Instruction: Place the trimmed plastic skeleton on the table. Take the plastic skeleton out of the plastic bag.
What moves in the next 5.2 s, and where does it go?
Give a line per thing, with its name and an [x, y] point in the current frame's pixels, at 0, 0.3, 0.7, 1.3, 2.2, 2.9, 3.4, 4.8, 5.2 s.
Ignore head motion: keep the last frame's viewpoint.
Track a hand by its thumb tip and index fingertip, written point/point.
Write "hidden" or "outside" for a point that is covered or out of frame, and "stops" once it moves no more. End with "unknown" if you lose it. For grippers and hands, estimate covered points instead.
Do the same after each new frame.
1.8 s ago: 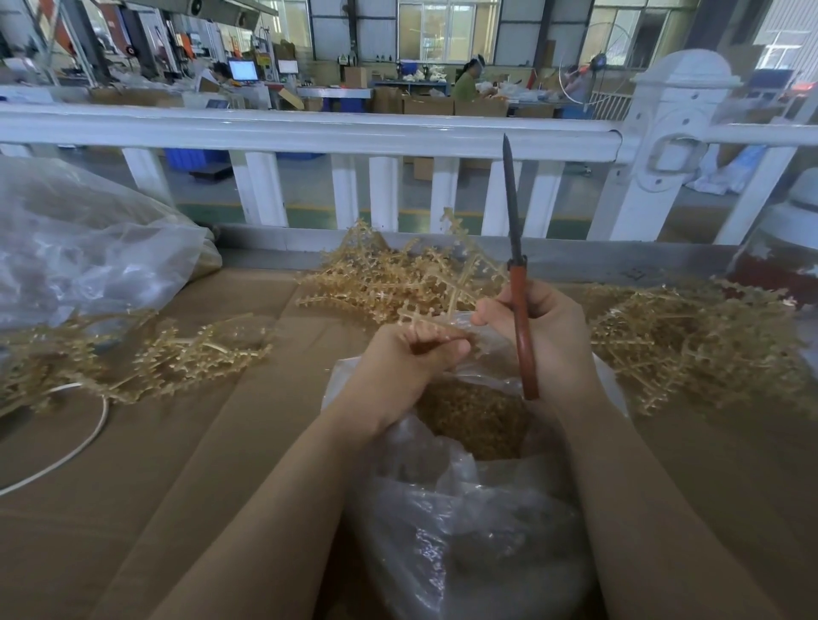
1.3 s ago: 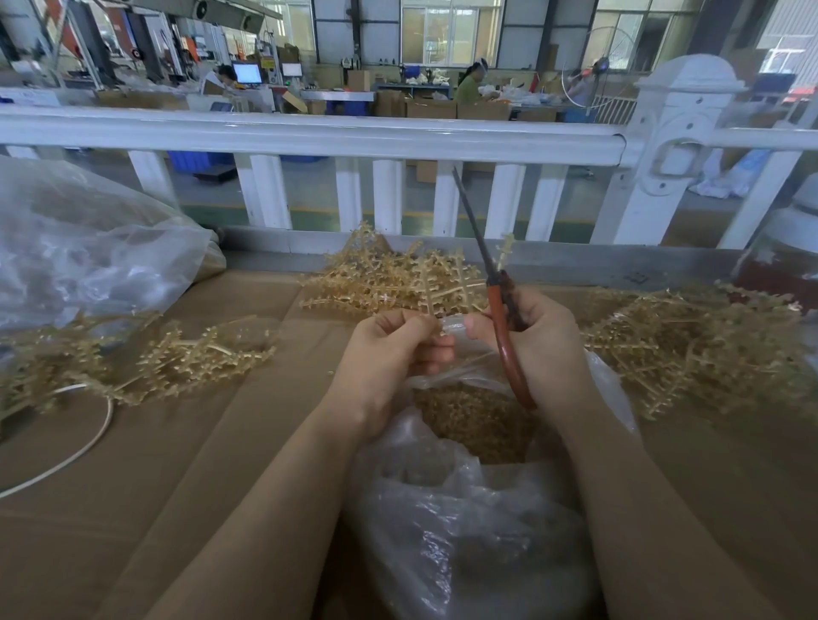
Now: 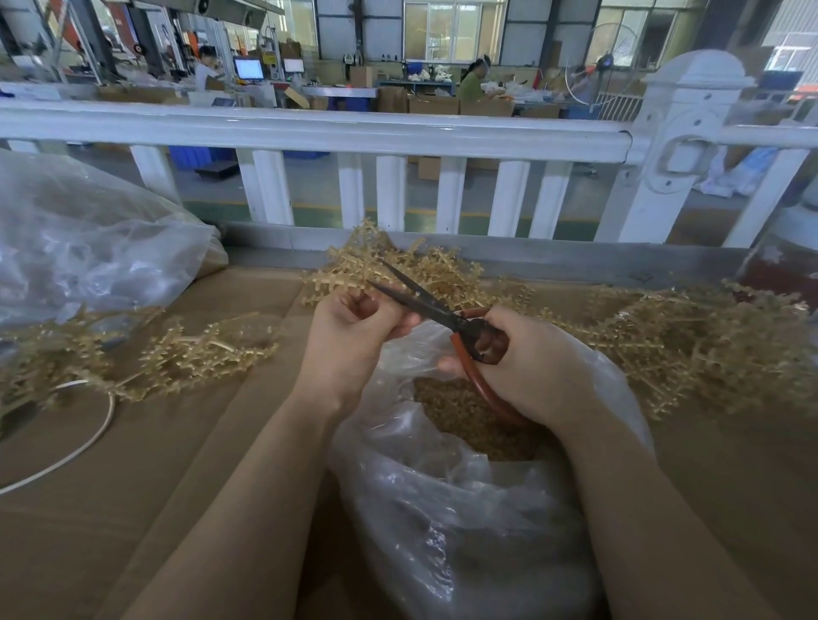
golden plastic branch skeleton: [396, 291] [392, 291] [392, 291] [396, 293] [407, 297] [405, 299] [406, 290] [407, 288] [418, 285]
left hand: [404, 302]/[423, 306] [394, 306]/[409, 315] [395, 302]/[399, 311] [395, 314]/[393, 317] [408, 323]/[420, 319] [406, 327]/[420, 327] [389, 286]/[391, 295] [389, 288]/[394, 286] [402, 302]/[400, 304]
right hand: [434, 360]/[465, 342] [433, 363]/[462, 345] [434, 361]/[476, 353] [437, 360]/[469, 346] [443, 360]/[472, 340] [445, 360]/[483, 348] [450, 352]/[505, 352] [450, 349]/[488, 346] [450, 347]/[477, 321]

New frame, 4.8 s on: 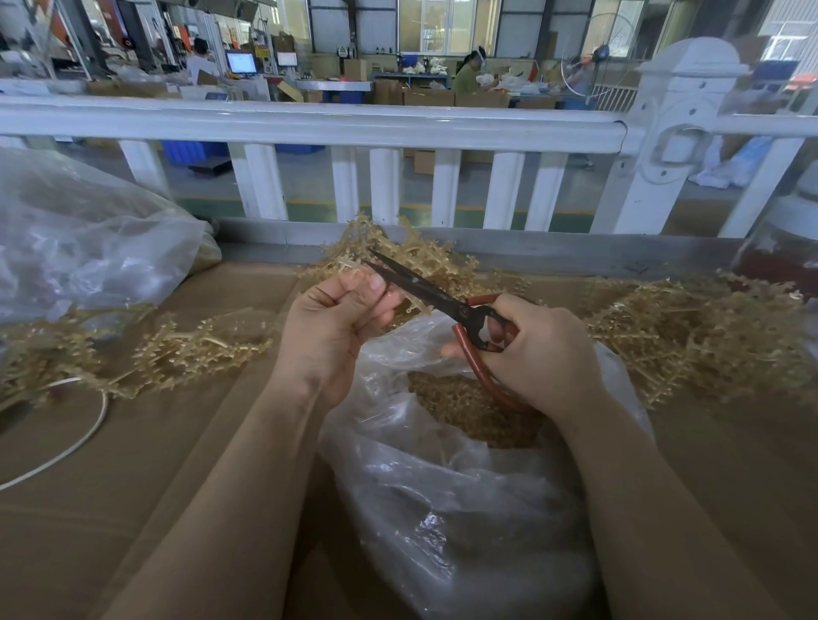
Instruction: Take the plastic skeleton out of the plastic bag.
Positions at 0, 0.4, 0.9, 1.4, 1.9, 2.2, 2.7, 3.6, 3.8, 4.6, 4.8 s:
red-handled scissors: [465, 314] [464, 314] [463, 314] [464, 312] [464, 312] [465, 316] [465, 313] [463, 310] [462, 309] [484, 287] [493, 281]
golden plastic branch skeleton: [399, 281] [411, 278] [414, 287] [416, 282] [417, 283] [414, 297] [417, 304] [418, 304] [416, 304] [444, 294] [440, 304]
left hand: [381, 282]/[386, 279] [394, 295]/[393, 297] [405, 302]/[412, 302] [407, 301]/[407, 302] [408, 302]/[405, 301] [396, 297]/[399, 290] [391, 287]/[412, 293] [394, 284]/[412, 294] [393, 286]/[412, 293] [422, 296]/[445, 294] [432, 304]/[437, 311]
right hand: [443, 341]/[482, 338] [443, 339]/[470, 313] [436, 347]/[465, 318] [440, 336]/[461, 308] [444, 336]/[456, 311] [442, 343]/[470, 325] [439, 344]/[462, 317] [439, 346]/[461, 323] [439, 345]/[456, 315] [453, 320]/[461, 314] [460, 323]/[463, 313]

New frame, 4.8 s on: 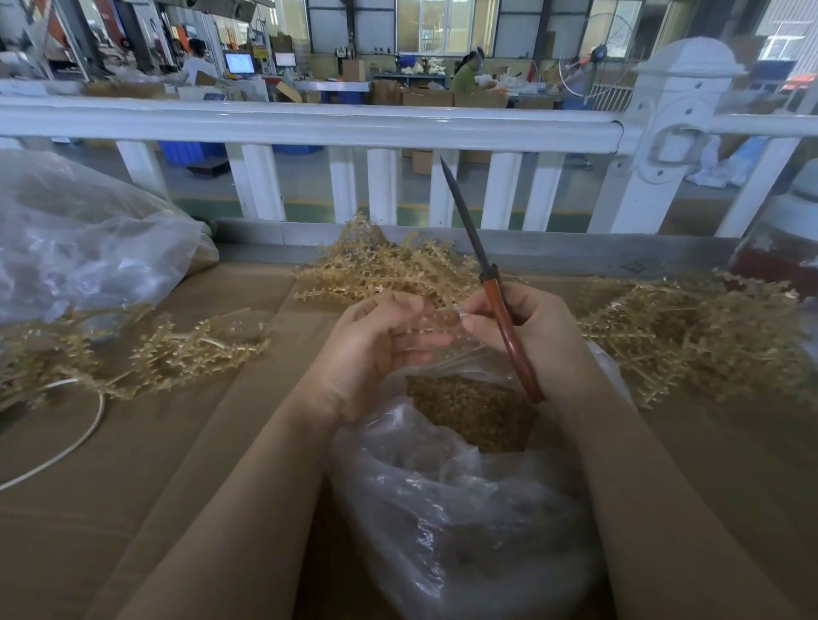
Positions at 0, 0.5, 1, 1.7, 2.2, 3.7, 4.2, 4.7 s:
red-handled scissors: [491, 281] [493, 279] [493, 277] [479, 286] [485, 283] [479, 288] [460, 317] [463, 316]
golden plastic branch skeleton: [437, 304] [425, 304] [437, 303] [436, 305] [434, 312] [423, 313] [379, 313] [380, 315]
left hand: [430, 303]/[434, 311] [451, 345]/[453, 342] [434, 335]/[462, 314] [457, 302]/[457, 299] [455, 316]/[443, 290] [441, 317]/[457, 320] [411, 301]/[413, 317] [409, 304]/[410, 313]
right hand: [458, 323]/[461, 312] [453, 321]/[461, 308] [458, 323]/[464, 305] [443, 331]/[453, 318] [451, 323]/[455, 314] [440, 324]/[454, 314] [429, 354]/[456, 325] [432, 353]/[455, 321]

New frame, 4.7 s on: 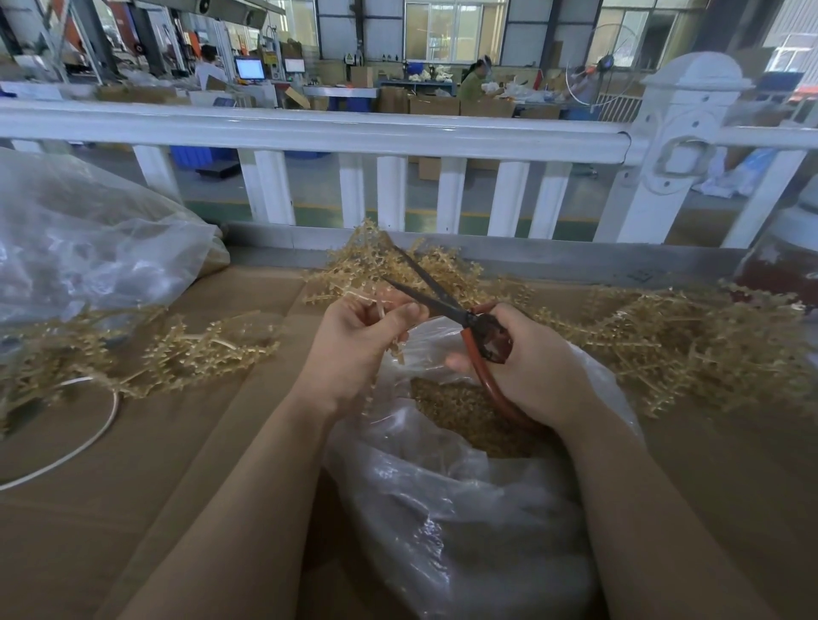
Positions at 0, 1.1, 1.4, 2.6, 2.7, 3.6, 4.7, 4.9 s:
golden plastic branch skeleton: [390, 320] [387, 326] [389, 327] [391, 332] [391, 331] [398, 336] [407, 340] [406, 340]
left hand: [419, 309]/[419, 318] [408, 312]/[417, 321] [411, 323]/[421, 329] [408, 320]/[414, 316] [405, 317]/[405, 315] [414, 331]/[420, 324] [413, 312]/[422, 318] [414, 315]/[421, 323]
right hand: [441, 358]/[464, 326] [437, 367]/[460, 350] [438, 370]/[464, 341] [442, 368]/[466, 341] [440, 365]/[461, 336] [435, 369]/[469, 357] [439, 361]/[470, 354] [444, 361]/[469, 347]

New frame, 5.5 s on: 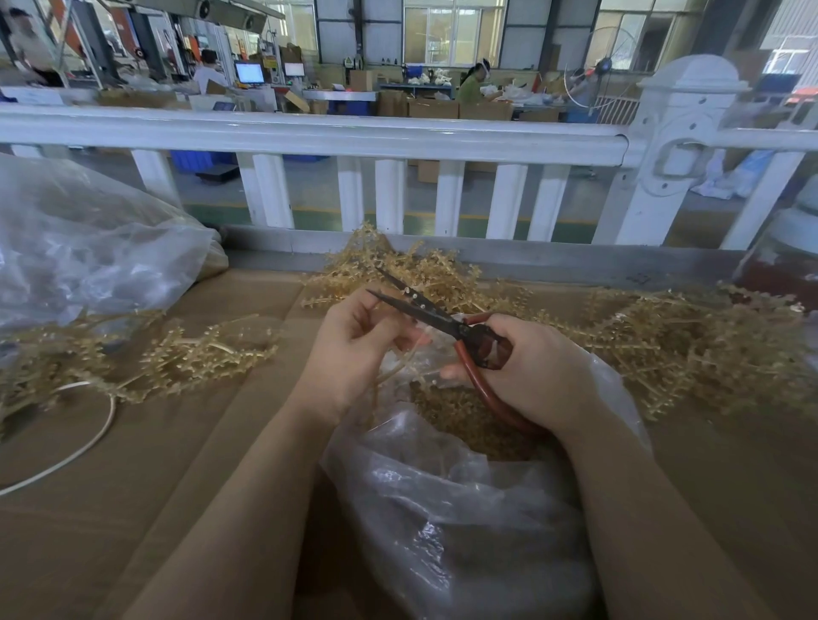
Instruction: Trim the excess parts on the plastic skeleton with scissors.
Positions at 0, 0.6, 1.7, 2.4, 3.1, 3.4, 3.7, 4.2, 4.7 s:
red-handled scissors: [463, 331] [464, 330] [464, 329] [466, 330] [462, 318] [531, 280] [530, 281] [493, 293] [463, 324]
golden plastic branch skeleton: [404, 345] [405, 342] [408, 343] [411, 346] [437, 346] [450, 319] [445, 317] [377, 272] [375, 280]
left hand: [404, 320]/[411, 313] [409, 312]/[424, 316] [405, 304]/[423, 315] [410, 313]/[430, 322] [442, 325]/[448, 342] [431, 308]/[409, 292] [464, 365]/[465, 341] [396, 300]/[396, 295] [405, 304]/[398, 295]
right hand: [441, 363]/[465, 347] [440, 361]/[470, 354] [435, 359]/[466, 349] [441, 361]/[464, 344] [441, 353]/[445, 348] [485, 303]/[485, 311] [491, 302]/[484, 309] [449, 325]/[472, 319] [434, 356]/[461, 331]

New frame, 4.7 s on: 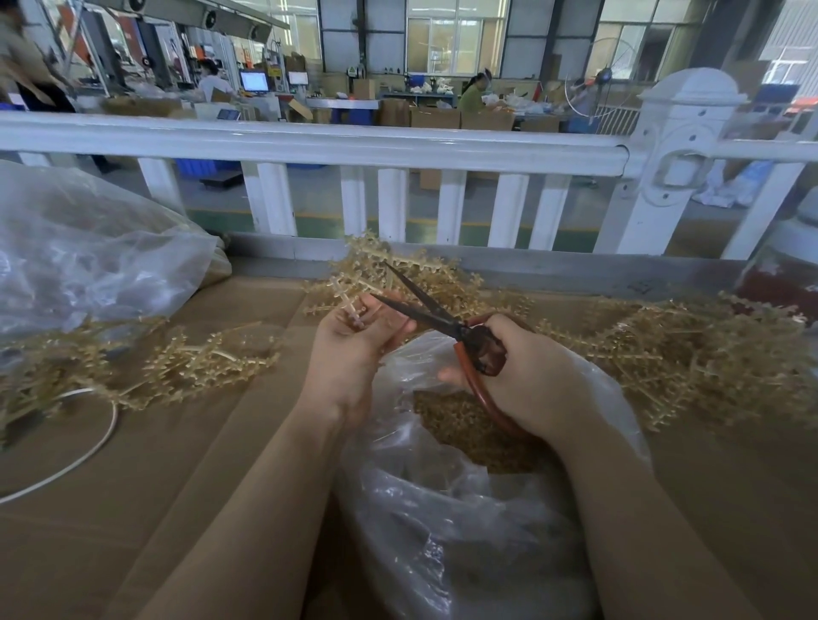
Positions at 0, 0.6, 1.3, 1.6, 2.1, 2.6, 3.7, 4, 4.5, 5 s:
golden plastic branch skeleton: [377, 289] [376, 290] [378, 292] [384, 296] [391, 306] [391, 305] [386, 314] [384, 314] [393, 318] [393, 320]
left hand: [406, 313]/[400, 304] [406, 315]/[401, 306] [412, 319]/[410, 306] [416, 318]/[421, 313] [415, 328]/[423, 322] [419, 321]/[411, 328] [421, 321]/[420, 326] [408, 317]/[405, 323] [412, 327]/[415, 328] [414, 330]/[411, 315]

